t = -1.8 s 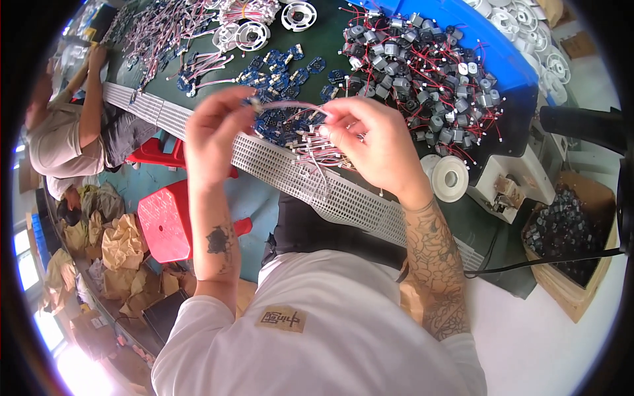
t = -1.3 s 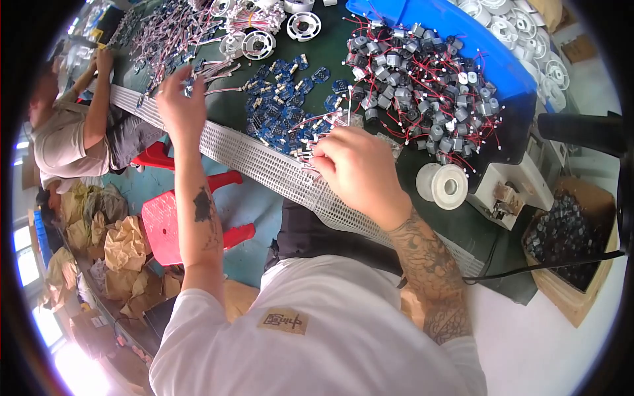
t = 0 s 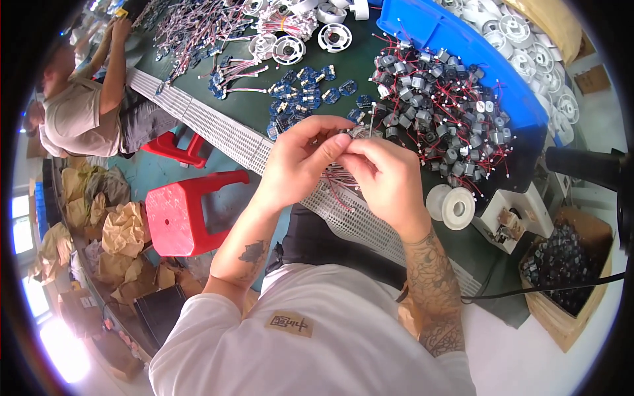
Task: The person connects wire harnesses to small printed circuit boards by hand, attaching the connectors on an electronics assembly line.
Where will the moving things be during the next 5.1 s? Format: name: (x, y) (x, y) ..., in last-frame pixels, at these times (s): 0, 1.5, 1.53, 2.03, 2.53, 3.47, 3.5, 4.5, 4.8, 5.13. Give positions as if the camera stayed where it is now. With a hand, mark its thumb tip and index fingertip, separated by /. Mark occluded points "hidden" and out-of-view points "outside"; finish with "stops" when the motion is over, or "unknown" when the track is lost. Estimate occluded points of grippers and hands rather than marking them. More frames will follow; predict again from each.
small blue circuit board: (346, 134) (331, 144) (331, 144) (277, 97) hidden hidden hidden hidden hidden hidden
pink and white wire harness: hidden (344, 150) (344, 150) (322, 103) hidden hidden hidden hidden hidden hidden
small blue circuit board: hidden hidden hidden hidden hidden hidden hidden (356, 101) (344, 129) (336, 133)
pink and white wire harness: hidden hidden hidden hidden hidden (336, 135) (335, 135) (348, 145) (356, 137) (348, 143)
left hand: (344, 138)/(349, 124) (326, 151)/(331, 137) (326, 151)/(332, 138) (276, 105)/(279, 90) (290, 95)/(291, 82) (289, 82)/(291, 74) (287, 79)/(287, 72) (347, 113)/(349, 100) (341, 136)/(342, 121) (330, 138)/(336, 125)
right hand: (347, 157)/(348, 148) (344, 157)/(345, 155) (344, 157)/(345, 156) (348, 146)/(356, 140) (328, 166)/(333, 164) (348, 146)/(350, 132) (347, 147)/(350, 134) (349, 150)/(349, 148) (354, 145)/(354, 144) (349, 149)/(353, 147)

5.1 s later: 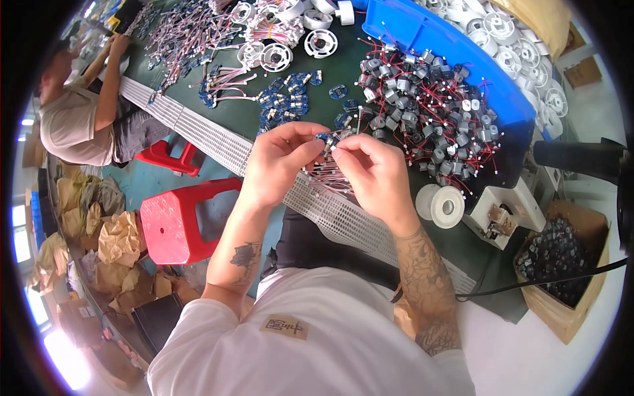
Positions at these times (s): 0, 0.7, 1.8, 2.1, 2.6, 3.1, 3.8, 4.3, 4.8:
small blue circuit board: (324, 139) (323, 142) (319, 154) (216, 96) hidden hidden hidden hidden hidden
pink and white wire harness: (336, 148) (334, 150) (330, 159) (245, 97) hidden hidden hidden hidden hidden
small blue circuit board: hidden hidden hidden hidden hidden (304, 130) (309, 125) (313, 142) (317, 141)
pink and white wire harness: hidden hidden hidden hidden hidden (358, 121) (336, 140) (328, 149) (329, 148)
left hand: (318, 144)/(324, 131) (319, 151)/(321, 138) (315, 162)/(316, 149) (213, 101)/(213, 89) (260, 92)/(262, 80) (304, 136)/(305, 121) (304, 130)/(304, 123) (310, 146)/(312, 135) (313, 147)/(315, 137)
right hand: (337, 154)/(341, 151) (335, 158)/(337, 156) (332, 166)/(338, 165) (354, 149)/(361, 123) (312, 149)/(312, 143) (365, 123)/(368, 118) (337, 147)/(333, 141) (333, 151)/(336, 150) (333, 152)/(336, 152)

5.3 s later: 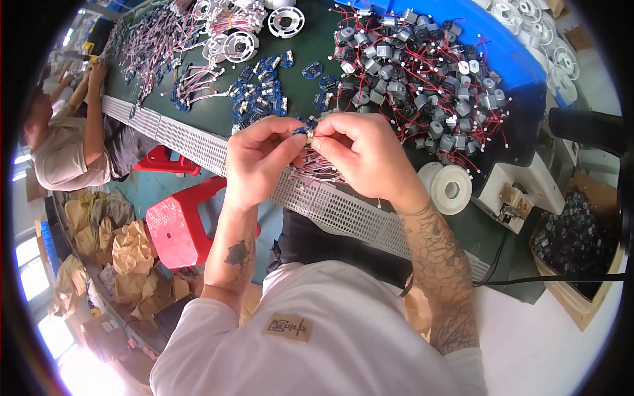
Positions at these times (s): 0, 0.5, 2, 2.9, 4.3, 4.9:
small blue circuit board: (302, 132) (165, 83) hidden hidden hidden hidden
pink and white wire harness: (314, 139) (188, 76) hidden hidden hidden hidden
small blue circuit board: hidden hidden hidden hidden (280, 97) (286, 120)
pink and white wire harness: hidden hidden hidden hidden (326, 110) (306, 132)
left hand: (296, 139)/(298, 125) (159, 81)/(159, 74) (291, 141)/(294, 125) (296, 147)/(297, 132) (286, 105)/(277, 93) (282, 127)/(283, 108)
right hand: (318, 142)/(322, 140) (314, 160)/(318, 155) (311, 146)/(318, 142) (314, 146)/(319, 145) (336, 112)/(334, 96) (313, 139)/(313, 131)

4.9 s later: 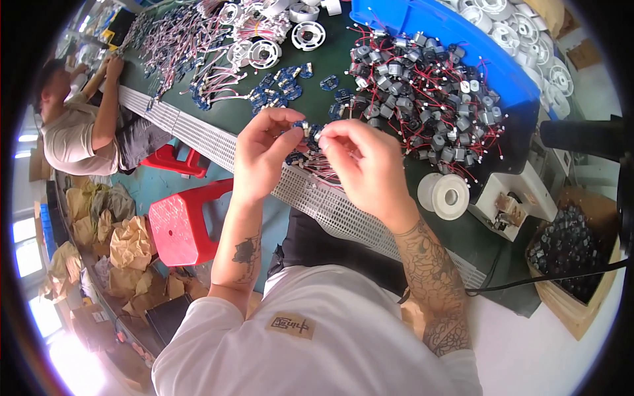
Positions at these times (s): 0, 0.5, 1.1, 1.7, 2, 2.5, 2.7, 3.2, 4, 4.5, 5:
small blue circuit board: (301, 126) (304, 140) (310, 141) (318, 145) (316, 154) (218, 101) (187, 74) hidden hidden hidden hidden
pink and white wire harness: (321, 137) (316, 146) (318, 144) (325, 146) (324, 156) (248, 95) (212, 72) hidden hidden hidden hidden
small blue circuit board: hidden hidden hidden hidden hidden hidden hidden (260, 109) (291, 124) (307, 136) (310, 142)
left hand: (298, 132)/(299, 114) (301, 147)/(307, 132) (300, 148)/(306, 134) (311, 153)/(318, 140) (310, 158)/(315, 147) (214, 108)/(213, 95) (186, 78)/(181, 70) (264, 116)/(258, 104) (297, 129)/(295, 116) (300, 139)/(304, 121) (303, 148)/(307, 134)
right hand: (328, 143)/(328, 136) (320, 155)/(323, 151) (322, 150)/(327, 148) (327, 152)/(330, 153) (327, 158)/(329, 155) (334, 142)/(337, 130) (319, 149)/(319, 141) (323, 156)/(324, 152) (327, 147)/(332, 140) stops

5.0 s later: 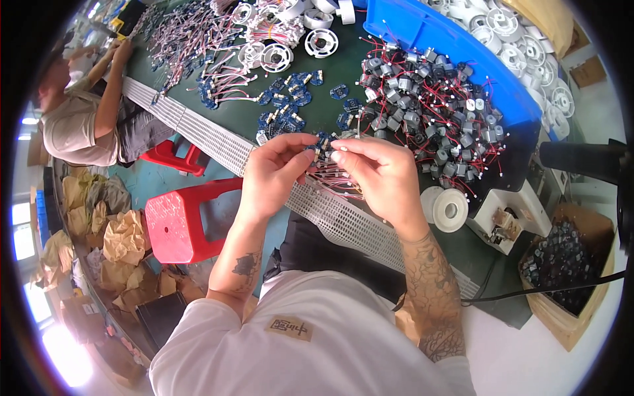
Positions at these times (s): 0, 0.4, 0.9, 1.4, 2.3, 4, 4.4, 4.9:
small blue circuit board: (316, 149) (312, 149) (314, 153) (314, 154) (193, 69) hidden hidden hidden
pink and white wire harness: (337, 148) (335, 156) (326, 160) (325, 161) (217, 72) hidden hidden hidden
left hand: (309, 155)/(313, 141) (308, 156)/(312, 141) (311, 162)/(314, 146) (311, 164)/(313, 149) (192, 68)/(186, 62) (306, 161)/(308, 140) (308, 163)/(311, 146) (309, 167)/(312, 151)
right hand: (338, 156)/(335, 149) (341, 155)/(339, 161) (331, 166)/(333, 164) (329, 166)/(332, 165) (318, 194)/(321, 192) (327, 164)/(329, 163) (326, 169)/(329, 168) (327, 171)/(331, 169)

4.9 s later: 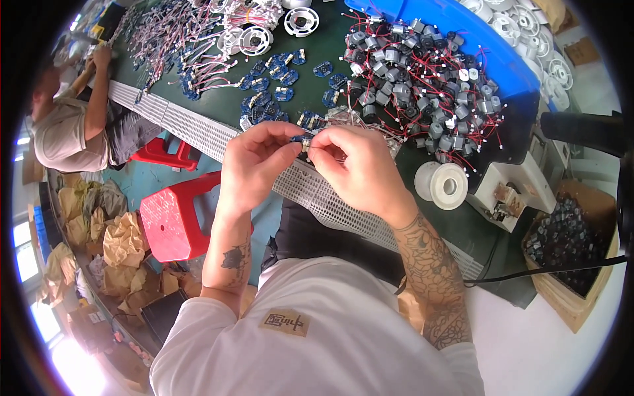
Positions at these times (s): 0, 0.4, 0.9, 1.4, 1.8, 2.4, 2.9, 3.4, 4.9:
small blue circuit board: (298, 140) (298, 143) (242, 110) hidden hidden hidden hidden hidden hidden
pink and white wire harness: (310, 146) (310, 148) (281, 123) hidden hidden hidden hidden hidden hidden
small blue circuit board: hidden hidden hidden hidden (269, 128) (308, 138) (309, 136) (296, 141) (183, 73)
pink and white wire harness: hidden hidden hidden hidden hidden (329, 165) (315, 146) (310, 149) (207, 71)
left hand: (296, 149)/(299, 132) (295, 150)/(298, 135) (234, 114)/(239, 99) (194, 65)/(188, 59) (267, 131)/(265, 116) (302, 147)/(300, 131) (301, 137)/(307, 127) (290, 149)/(291, 132) (184, 76)/(181, 69)
right hand: (314, 152)/(319, 150) (314, 150)/(317, 149) (326, 145)/(326, 133) (347, 177)/(353, 177) (344, 177)/(348, 176) (324, 151)/(326, 143) (316, 150)/(313, 139) (314, 155)/(317, 153) (326, 163)/(329, 159)

